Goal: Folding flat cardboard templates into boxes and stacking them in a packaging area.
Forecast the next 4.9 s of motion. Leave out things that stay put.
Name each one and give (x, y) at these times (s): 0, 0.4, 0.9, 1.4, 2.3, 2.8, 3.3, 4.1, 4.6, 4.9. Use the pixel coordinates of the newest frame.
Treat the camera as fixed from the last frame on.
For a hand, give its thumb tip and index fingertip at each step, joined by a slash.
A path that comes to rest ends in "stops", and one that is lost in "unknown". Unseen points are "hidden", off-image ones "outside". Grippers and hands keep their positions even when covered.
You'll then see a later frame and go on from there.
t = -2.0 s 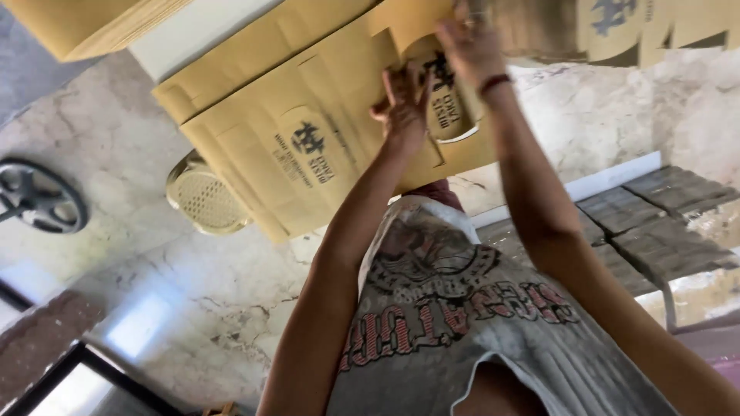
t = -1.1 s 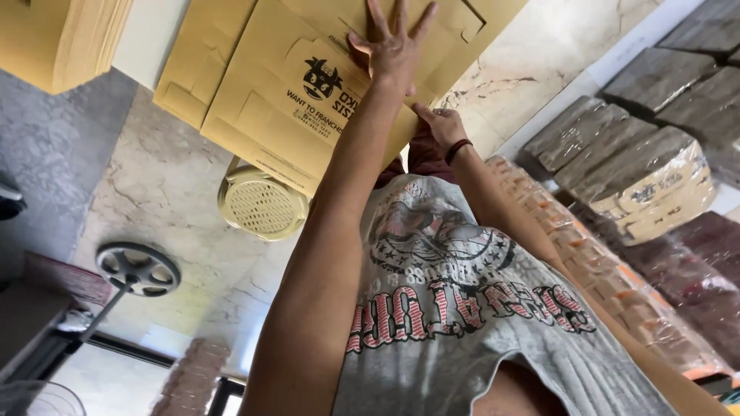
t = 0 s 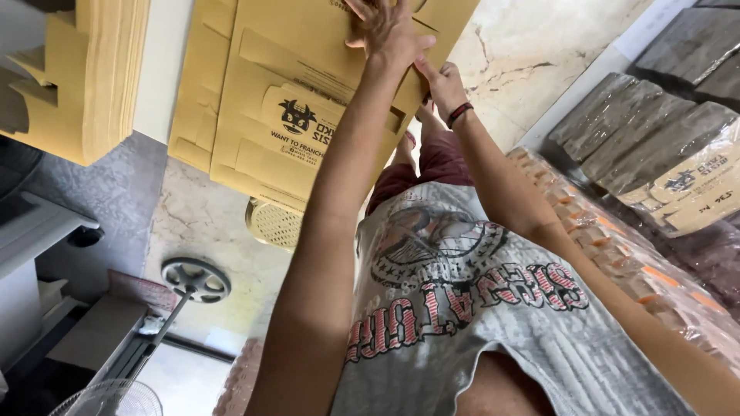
large die-cut cardboard sheet: (335, 69) (341, 59) (353, 64) (336, 100) (315, 159) (315, 162) (308, 154) (312, 164) (332, 96) (348, 107)
left hand: (433, 43)/outside (411, 32)/outside (398, 28)/outside (274, 111)/(229, 97) (332, 202)/(331, 163) (362, 169)/(330, 133) (361, 167)/(332, 119) (328, 170)/(337, 122) (279, 13)/outside (290, 49)/(284, 34)
right hand: (415, 56)/(429, 83) (429, 36)/(420, 53) (425, 39)/(423, 58) (383, 165)/(384, 167) (358, 222)/(362, 226) (369, 186)/(369, 182) (365, 176)/(375, 191) (358, 192)/(361, 202) (341, 210)/(357, 192) (370, 215)/(373, 207)

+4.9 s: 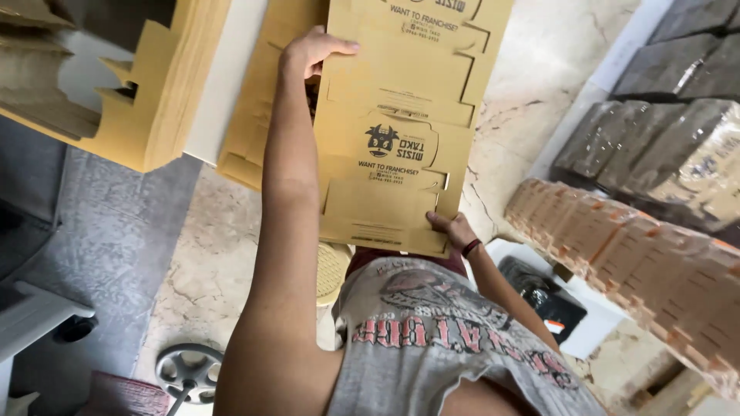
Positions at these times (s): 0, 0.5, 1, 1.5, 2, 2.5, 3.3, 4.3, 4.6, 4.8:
large die-cut cardboard sheet: (405, 104) (418, 84) (352, 105) (357, 125) (366, 118) (365, 115) (374, 122) (366, 114) (355, 103) (360, 97)
left hand: (357, 51)/(348, 45) (347, 119)/(350, 92) (398, 192)/(390, 184) (448, 115)/(440, 108) (459, 29)/outside (437, 33)/outside (422, 84)/(425, 24) (379, 81)/(423, 35) (438, 78)/(425, 39) (482, 77)/(462, 13)
right hand: (428, 216)/(426, 213) (543, 175)/(541, 161) outside (488, 18)/(496, 18) (492, 19)/(520, 15) outside/(500, 34) (449, 69)/(448, 79) (448, 68)/(445, 82) (496, 3)/(501, 14) outside

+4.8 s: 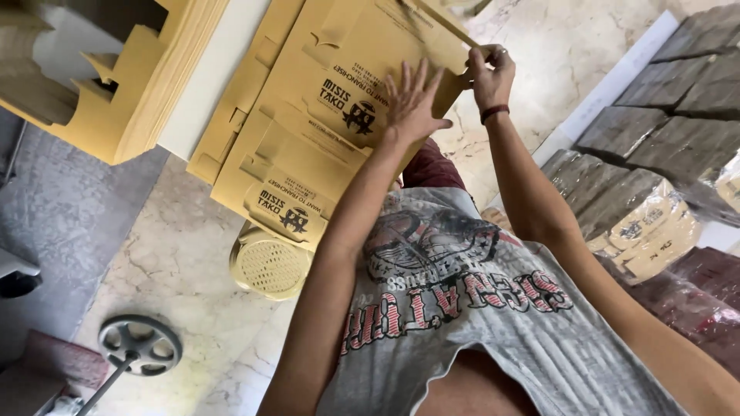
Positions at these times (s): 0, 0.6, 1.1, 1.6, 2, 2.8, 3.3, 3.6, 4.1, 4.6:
large die-cut cardboard sheet: (335, 121) (333, 112) (333, 107) (315, 104) (323, 99) (346, 75) (346, 75) (346, 75) (330, 113) (348, 133)
printed cardboard box blank: hidden (371, 69) (385, 59) (456, 15) outside outside outside outside outside hidden
left hand: (448, 123)/(438, 64) (453, 109)/(442, 67) (445, 109)/(423, 63) (445, 102)/(423, 51) (519, 18)/outside outside outside (463, 118)/(461, 112) (336, 244)/(332, 246) (354, 153)/(297, 160)
right hand: (473, 54)/(474, 56) (443, 38)/(448, 48) (454, 22)/(479, 24) outside outside outside outside outside (387, 133)/(393, 132) (373, 148)/(387, 151)

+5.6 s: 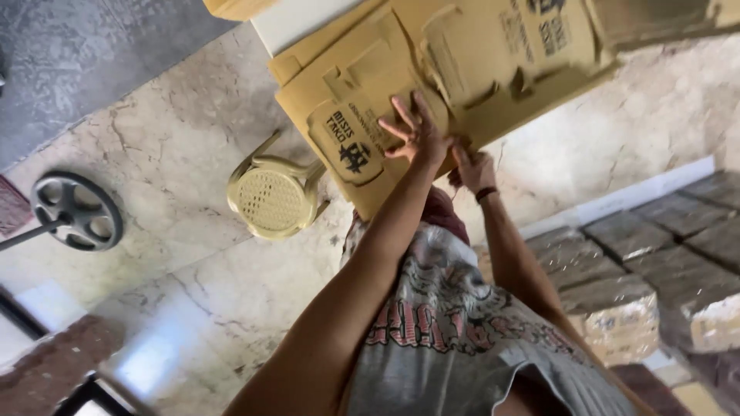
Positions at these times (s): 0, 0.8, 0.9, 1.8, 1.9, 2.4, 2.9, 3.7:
large die-cut cardboard sheet: (434, 81) (411, 115) (410, 118) (394, 135) (388, 137) (402, 121) (434, 79) (467, 63)
left hand: (454, 141)/(413, 97) (452, 135)/(411, 87) (445, 131)/(412, 89) (384, 151)/(428, 122) (387, 157)/(427, 121) (373, 144)/(417, 113) (400, 209)/(403, 159) (401, 210)/(403, 158)
right hand: (448, 147)/(450, 173) (453, 148)/(462, 172) (460, 149)/(470, 172) (412, 170)/(424, 187) (416, 170)/(413, 176) (415, 169)/(417, 182) (412, 163)/(414, 167) (610, 37)/(600, 34)

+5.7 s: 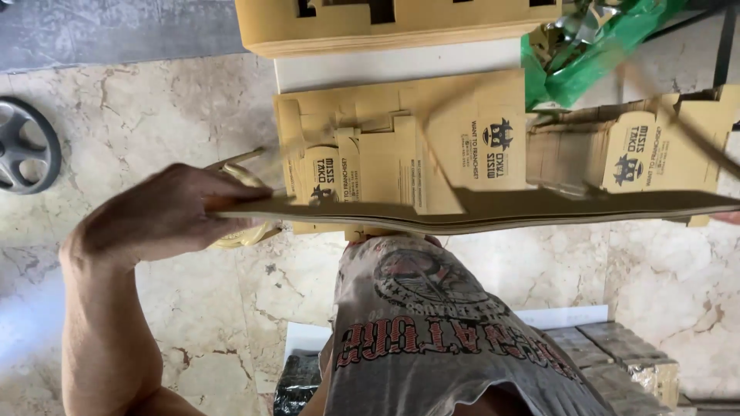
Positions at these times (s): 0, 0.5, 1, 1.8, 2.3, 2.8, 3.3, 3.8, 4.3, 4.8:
large die-cut cardboard sheet: (462, 208) outside outside (403, 17) outside stops
printed cardboard box blank: (370, 173) (370, 173) (370, 173) (370, 173) (370, 173) (370, 173) (360, 174) (367, 180) (376, 212) (416, 187)
left hand: (255, 223)/(280, 195) outside outside (278, 53)/outside (295, 76)/(224, 15) (268, 85)/(206, 34) (334, 218)/(299, 195) (356, 163)/(347, 128) (366, 174)/(370, 148) (372, 163)/(375, 138)

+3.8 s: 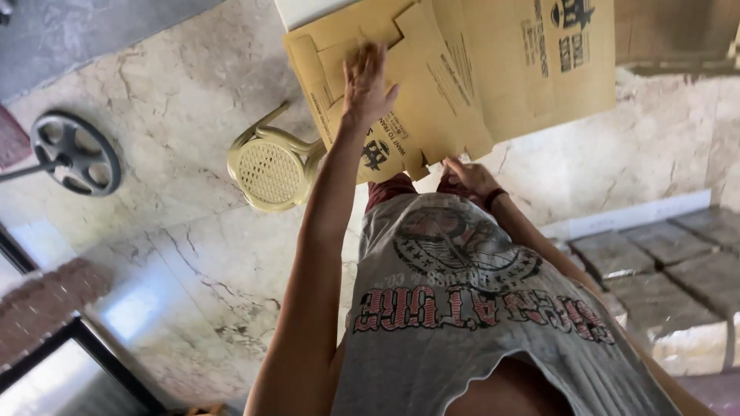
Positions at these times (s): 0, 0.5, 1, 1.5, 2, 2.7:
printed cardboard box blank: (416, 104) (434, 139) (481, 96) (581, 101) outside outside
left hand: (399, 86)/(382, 44) (415, 96)/(413, 62) (423, 79)/(421, 45) (572, 49)/(586, 27) outside outside
right hand: (446, 157)/(443, 170) (449, 164)/(449, 167) (503, 149)/(517, 145) (606, 145)/(613, 143) outside outside

